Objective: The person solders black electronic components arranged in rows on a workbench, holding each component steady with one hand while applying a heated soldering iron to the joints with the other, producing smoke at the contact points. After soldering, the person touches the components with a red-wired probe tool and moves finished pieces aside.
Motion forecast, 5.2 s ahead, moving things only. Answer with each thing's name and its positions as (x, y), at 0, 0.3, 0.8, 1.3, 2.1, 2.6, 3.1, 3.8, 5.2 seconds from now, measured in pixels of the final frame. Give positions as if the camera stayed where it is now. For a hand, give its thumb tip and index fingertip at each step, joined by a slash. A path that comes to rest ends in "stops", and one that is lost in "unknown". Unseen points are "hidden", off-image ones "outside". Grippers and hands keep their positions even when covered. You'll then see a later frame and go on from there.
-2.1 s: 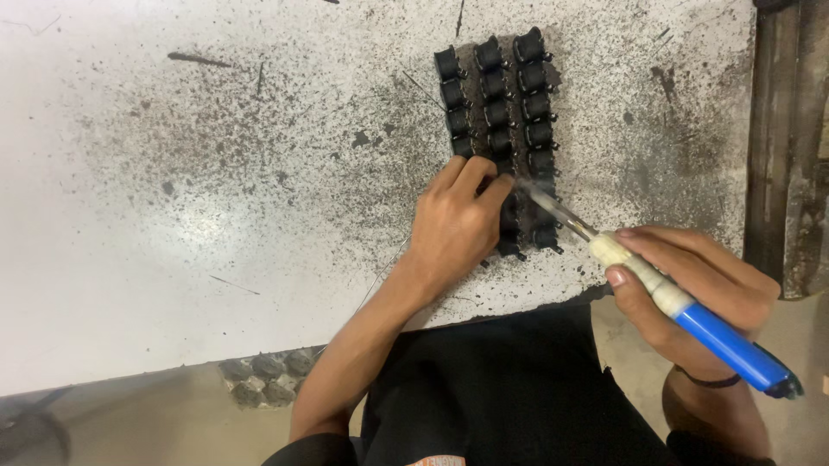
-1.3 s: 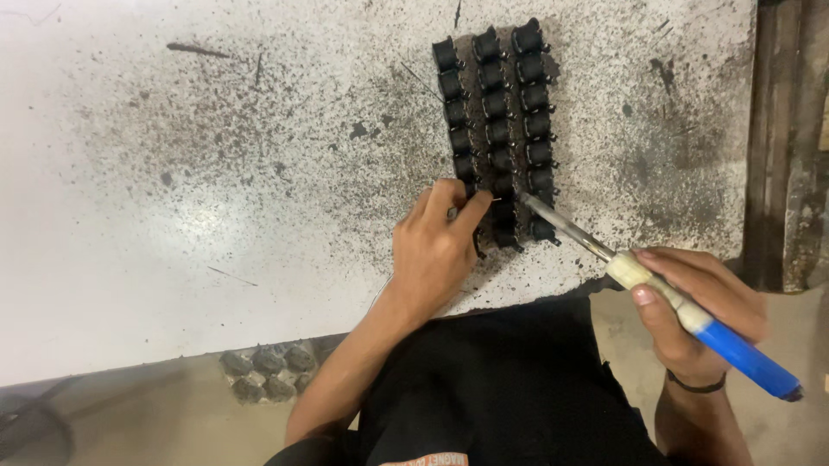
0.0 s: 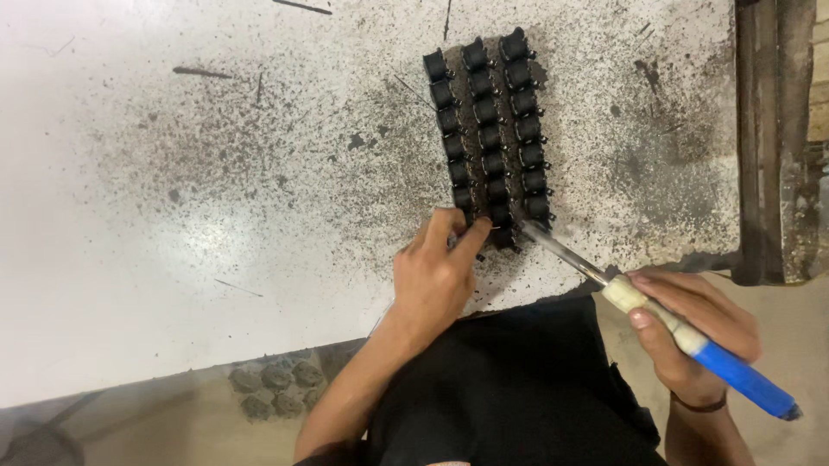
blue-handled soldering iron: (663, 321) (659, 324) (643, 335) (682, 323) (650, 369) (636, 367) (625, 382) (614, 375) (624, 345)
thin solder wire: (495, 228) (507, 233) (482, 244) (445, 260) hidden hidden (463, 261) (479, 260) (482, 239)
left hand: (457, 248)/(483, 216) (482, 248)/(500, 226) (492, 249)/(505, 227) (425, 248)/(444, 231) (488, 271)/(505, 254) (492, 265)/(510, 241) (443, 276)/(457, 258) (462, 277)/(468, 263) (464, 260)/(470, 240)
right hand: (631, 301)/(641, 277) (625, 306)/(638, 280) (596, 309)/(597, 314) (635, 303)/(646, 275) (598, 346)/(598, 343) (592, 352)/(597, 345) (597, 364)/(603, 334) (572, 356)/(565, 351) (583, 321)/(595, 300)

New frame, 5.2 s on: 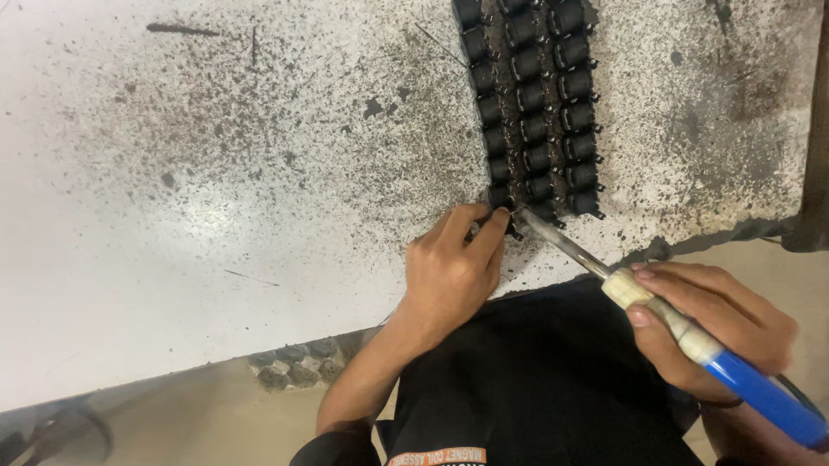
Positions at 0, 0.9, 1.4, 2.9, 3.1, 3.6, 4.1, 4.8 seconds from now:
blue-handled soldering iron: (674, 324) (697, 280) (683, 277) (690, 285) (703, 238) (690, 240) (680, 248) (731, 235)
thin solder wire: (512, 212) (475, 231) (510, 183) (511, 185) (496, 183) (514, 154) (514, 148) (494, 139)
left hand: (491, 235)/(500, 214) (448, 226)/(467, 206) (486, 207)/(497, 184) (489, 208)/(497, 190) (466, 202)/(479, 177) (490, 176)/(500, 157) (495, 169)/(505, 153) (481, 150)/(484, 146)
right hand: (626, 298)/(640, 276) (657, 263)/(669, 238) (648, 257)/(662, 234) (624, 263)/(638, 237) (664, 224)/(677, 199) (642, 218)/(659, 195) (624, 225)/(643, 192) (669, 212)/(681, 184)

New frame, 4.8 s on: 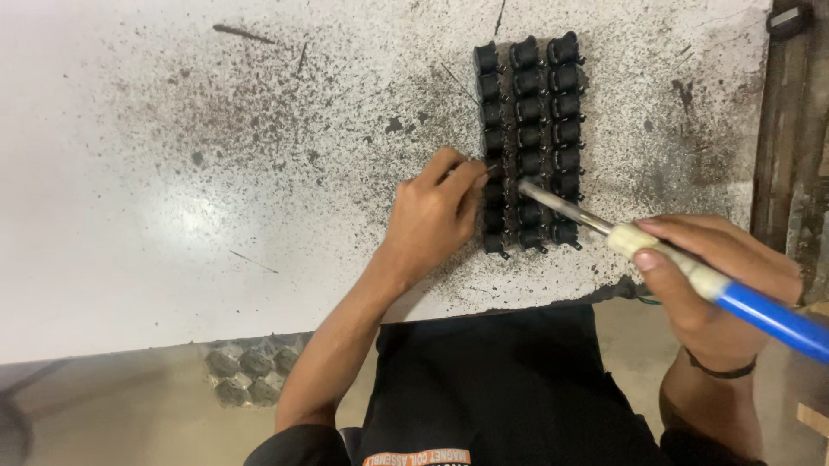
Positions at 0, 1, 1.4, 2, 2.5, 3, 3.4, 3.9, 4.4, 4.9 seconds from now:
blue-handled soldering iron: (684, 269) outside hidden hidden hidden hidden hidden hidden hidden hidden
cream-handled soldering iron with teal collar: hidden (797, 215) (792, 311) (619, 228) (616, 236) (607, 219) (634, 205) (620, 188) (613, 177) (623, 152)
thin solder wire: (492, 170) (575, 272) (610, 315) (548, 229) (499, 161) (511, 160) (493, 145) (505, 133) (506, 130) (499, 99)
left hand: (480, 178)/(482, 174) (439, 246)/(450, 241) (597, 315)/(607, 312) (610, 267)/(624, 256) (466, 175)/(487, 155) (482, 178)/(498, 163) (453, 152)/(477, 147) (467, 149)/(489, 128) (474, 155)/(491, 134) (464, 111)/(484, 94)
right hand: (635, 247)/(646, 224) outside (747, 323)/(751, 324) (594, 295)/(624, 233) (606, 240)/(616, 206) (590, 222)/(602, 188) (626, 200)/(629, 169) (610, 186)/(619, 159) (604, 178)/(612, 140) (617, 154)/(628, 124)

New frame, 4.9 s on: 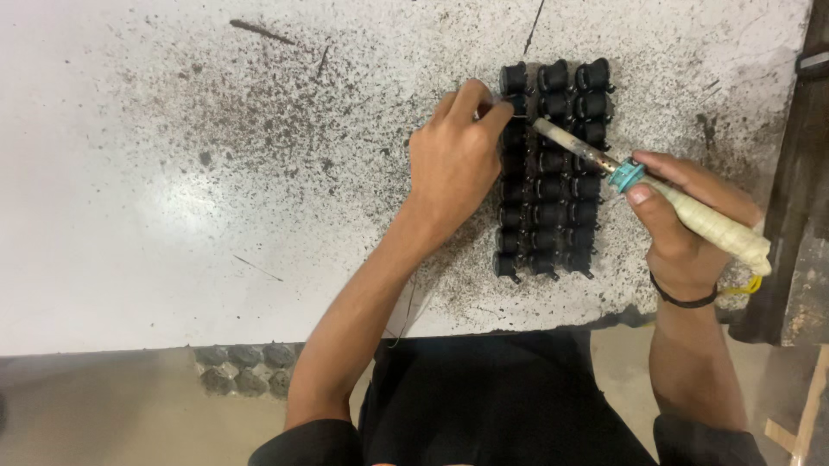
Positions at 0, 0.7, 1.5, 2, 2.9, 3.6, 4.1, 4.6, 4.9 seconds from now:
cream-handled soldering iron with teal collar: (642, 186) (656, 174) (641, 144) (672, 154) (596, 344) (597, 337) (602, 342) stops
thin solder wire: (518, 116) (523, 123) (525, 90) (508, 81) (494, 265) (502, 266) stops
left hand: (481, 125)/(503, 110) (487, 148)/(501, 138) (495, 104)/(508, 94) (479, 95)/(500, 85) (471, 276)/(489, 261) (486, 287)/(499, 266) stops
right hand: (636, 186)/(649, 156) (640, 167)/(649, 139) (633, 139)/(642, 108) (668, 156)/(674, 125) (593, 342)/(587, 314) (594, 335)/(584, 309) (598, 339)/(590, 312) (603, 338)/(596, 311) (598, 344)/(591, 314)

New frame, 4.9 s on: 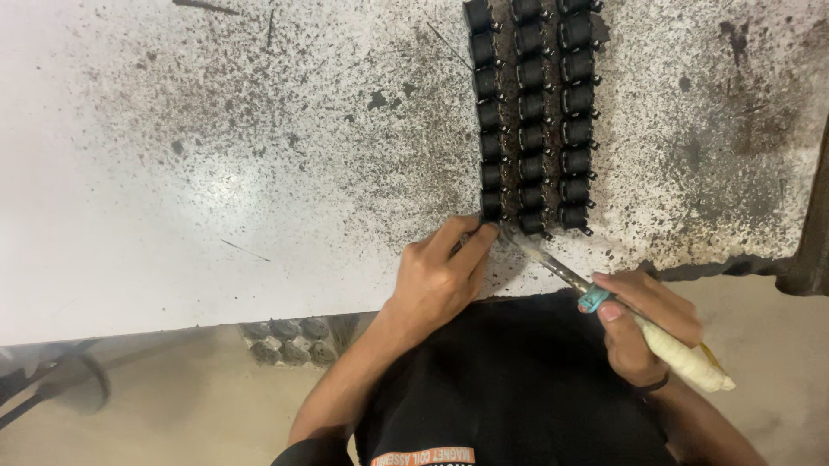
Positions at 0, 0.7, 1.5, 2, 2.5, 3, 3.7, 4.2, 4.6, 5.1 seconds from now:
cream-handled soldering iron with teal collar: (609, 307) (613, 285) (607, 286) (621, 282) (611, 290) (675, 262) (618, 254) (617, 254) (618, 255) (626, 252)
thin solder wire: (500, 229) (500, 205) (505, 202) (506, 201) (507, 202) (492, 235) (508, 174) stops
left hand: (482, 247)/(489, 229) (473, 224)/(493, 198) (479, 230)/(497, 199) (481, 227)/(494, 201) (485, 227)/(493, 202) (450, 250)/(480, 215) (478, 199)/(497, 170) stops
right hand: (610, 306)/(604, 274) (617, 281)/(611, 254) (607, 283)/(602, 252) (619, 284)/(615, 257) (618, 285)/(614, 255) (684, 265)/(687, 238) (623, 254)/(637, 243) (627, 249)/(635, 241) (627, 257)/(641, 240) (631, 261)/(645, 243)

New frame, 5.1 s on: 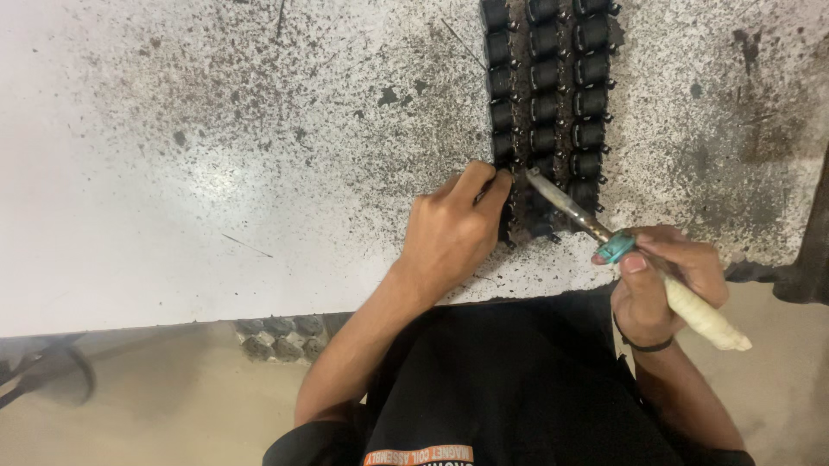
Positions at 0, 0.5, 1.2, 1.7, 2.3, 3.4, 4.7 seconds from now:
cream-handled soldering iron with teal collar: (630, 256) (664, 237) (639, 226) (628, 217) (626, 213) (627, 218) (629, 181)
thin solder wire: (514, 173) (513, 157) (512, 130) (520, 142) (517, 141) (517, 138) (517, 107)
left hand: (488, 197)/(500, 175) (458, 220)/(490, 188) (476, 152)/(498, 125) (496, 157)/(507, 143) (493, 155)/(503, 141) (493, 159)/(502, 145) (492, 124)/(502, 112)
right hand: (634, 265)/(648, 248) (677, 237)/(689, 222) (654, 232)/(669, 214) (638, 216)/(651, 201) (638, 209)/(643, 201) (634, 222)/(648, 208) (640, 181)/(635, 162)

